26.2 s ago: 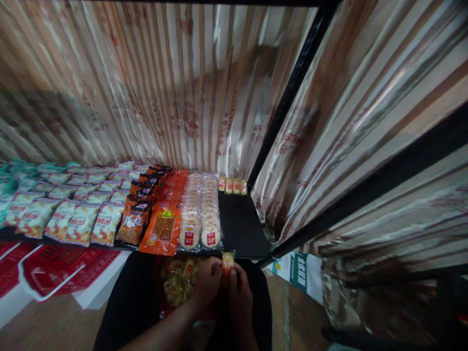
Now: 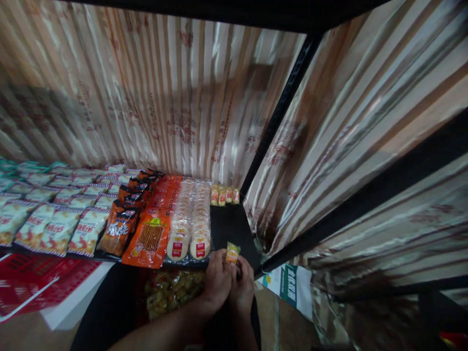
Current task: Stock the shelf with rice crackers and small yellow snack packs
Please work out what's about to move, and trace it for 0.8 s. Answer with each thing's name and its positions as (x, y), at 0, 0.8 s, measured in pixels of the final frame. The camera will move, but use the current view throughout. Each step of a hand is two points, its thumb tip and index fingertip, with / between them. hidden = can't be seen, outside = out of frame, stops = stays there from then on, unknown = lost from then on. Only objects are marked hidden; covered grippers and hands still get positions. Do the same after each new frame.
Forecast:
small yellow snack pack: (233, 254) (234, 232)
left hand: (225, 260)/(228, 253) (232, 236)/(232, 231)
right hand: (234, 264)/(236, 257) (233, 245)/(237, 234)

